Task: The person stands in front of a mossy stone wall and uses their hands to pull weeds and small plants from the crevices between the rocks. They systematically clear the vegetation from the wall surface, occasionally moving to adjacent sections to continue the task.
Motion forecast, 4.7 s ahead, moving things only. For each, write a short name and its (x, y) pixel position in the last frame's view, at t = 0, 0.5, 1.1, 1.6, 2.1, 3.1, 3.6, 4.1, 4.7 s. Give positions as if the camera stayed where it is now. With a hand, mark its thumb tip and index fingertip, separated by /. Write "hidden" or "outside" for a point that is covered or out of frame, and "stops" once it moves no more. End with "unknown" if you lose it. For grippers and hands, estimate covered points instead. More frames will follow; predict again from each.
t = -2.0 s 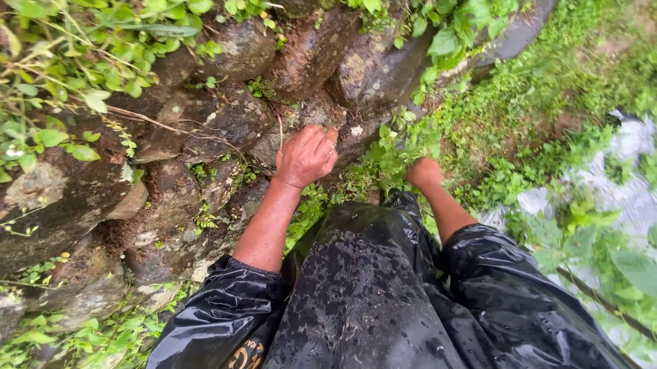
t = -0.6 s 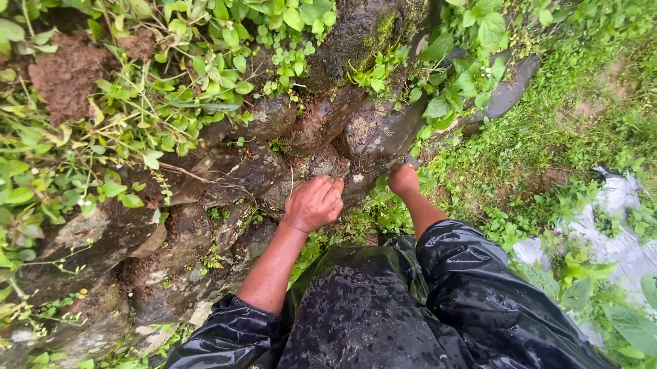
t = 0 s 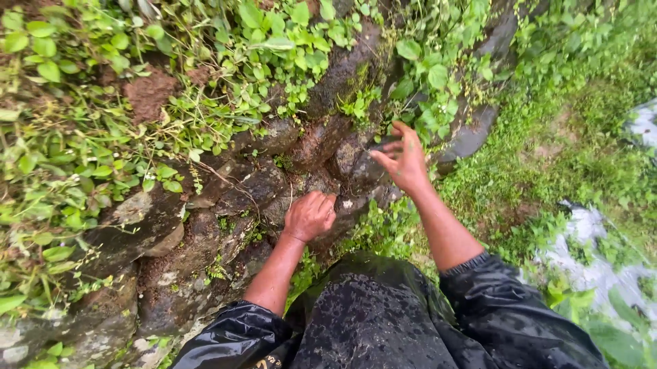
small bright green weed: (357, 104) (357, 104) (357, 104) (353, 110) (378, 118) hidden hidden hidden hidden
left hand: (328, 207)/(329, 203) (342, 192)/(346, 180) (348, 183)/(351, 162) (347, 184)/(346, 168) (344, 185)/(344, 170) (344, 189)/(346, 175) stops
right hand: (373, 155)/(395, 127) (370, 129)/(368, 127) (436, 191)/(438, 188) (348, 127)/(356, 101) (388, 119)/(379, 118) (286, 127)/(292, 89) (296, 114)/(296, 110) (294, 123)/(299, 110) (310, 120)/(312, 121)

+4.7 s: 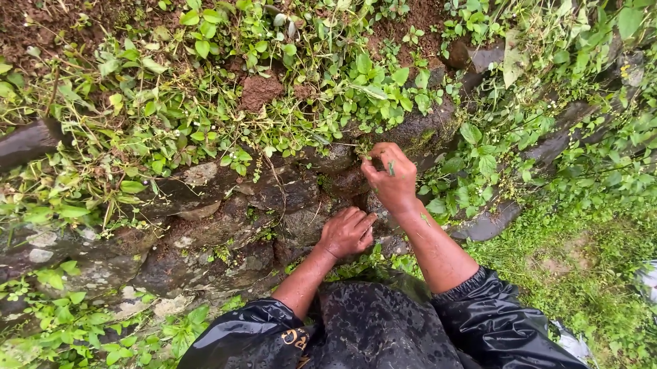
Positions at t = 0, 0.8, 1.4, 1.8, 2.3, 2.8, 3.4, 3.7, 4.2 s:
broad-leaved weed: (468, 159) (468, 159) (468, 159) (468, 159) (468, 159) (468, 159) (468, 159) (464, 158) (477, 195)
left hand: (368, 228)/(373, 218) (370, 226)/(376, 216) (403, 206)/(413, 198) (401, 211)/(408, 206) (401, 198)/(408, 190) (396, 199)/(406, 188) (405, 199)/(423, 183) stops
right hand: (367, 158)/(369, 160) (445, 268)/(446, 257) (462, 159)/(474, 148) (405, 171)/(406, 171) (425, 202)/(431, 197) (409, 185)/(412, 186) (467, 182)/(473, 159) (456, 158)/(452, 160) (477, 210)/(494, 195)

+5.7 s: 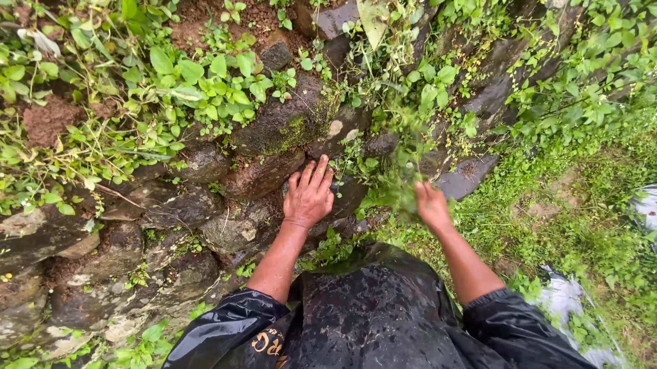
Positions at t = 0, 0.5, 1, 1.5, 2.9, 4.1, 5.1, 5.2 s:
long stringy weed: (403, 169) (442, 188) hidden hidden hidden hidden hidden hidden
small leafy sprig: hidden (397, 115) (397, 115) (397, 115) (390, 114) (383, 127) (396, 119) (399, 119)
right hand: (410, 185)/(418, 186) (356, 165)/(378, 139) (359, 151)/(360, 146) (389, 181)/(388, 174) (370, 137)/(378, 145) (368, 135)/(371, 138) (380, 130)/(382, 124) (381, 140)/(384, 137)

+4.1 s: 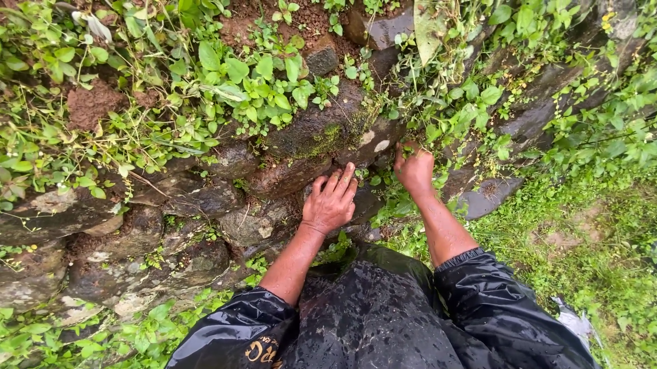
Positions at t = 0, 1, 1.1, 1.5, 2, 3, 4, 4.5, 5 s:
small leafy sprig: (414, 141) (429, 135) (432, 135) (436, 183) hidden hidden hidden hidden hidden
tiny round-leaved weed: (370, 176) (370, 176) (370, 176) (370, 176) (370, 176) (370, 176) (367, 180) (367, 178) (378, 200)
right hand: (397, 148)/(400, 151) (409, 144)/(413, 138) (409, 154)/(412, 151) (407, 201)/(416, 192) (383, 186)/(384, 185) (386, 181)/(390, 192) (362, 186)/(365, 182) (356, 195)/(367, 176) (379, 200)/(380, 199)

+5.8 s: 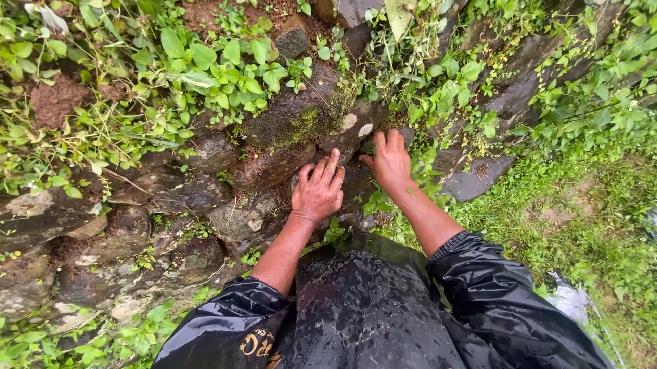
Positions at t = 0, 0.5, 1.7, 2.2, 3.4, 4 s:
right hand: (363, 159)/(378, 137) (412, 171)/(409, 167) (401, 164)/(420, 155) (409, 178)/(413, 182) (394, 175)/(417, 155) (398, 162)/(416, 152)

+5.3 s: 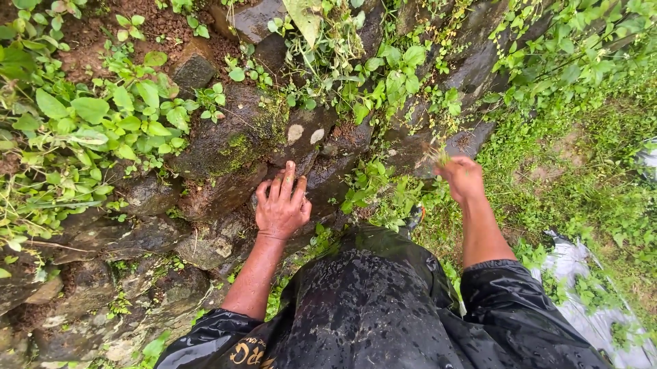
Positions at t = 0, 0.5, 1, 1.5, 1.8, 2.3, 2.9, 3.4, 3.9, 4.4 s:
right hand: (443, 167)/(446, 160) (379, 155)/(393, 150) (394, 150)/(392, 151) (382, 142)/(388, 120) (379, 145)/(381, 142) (467, 201)/(478, 189) (379, 124)/(404, 100) (402, 117)/(403, 107) (387, 137)/(397, 120) (378, 125)/(397, 114)

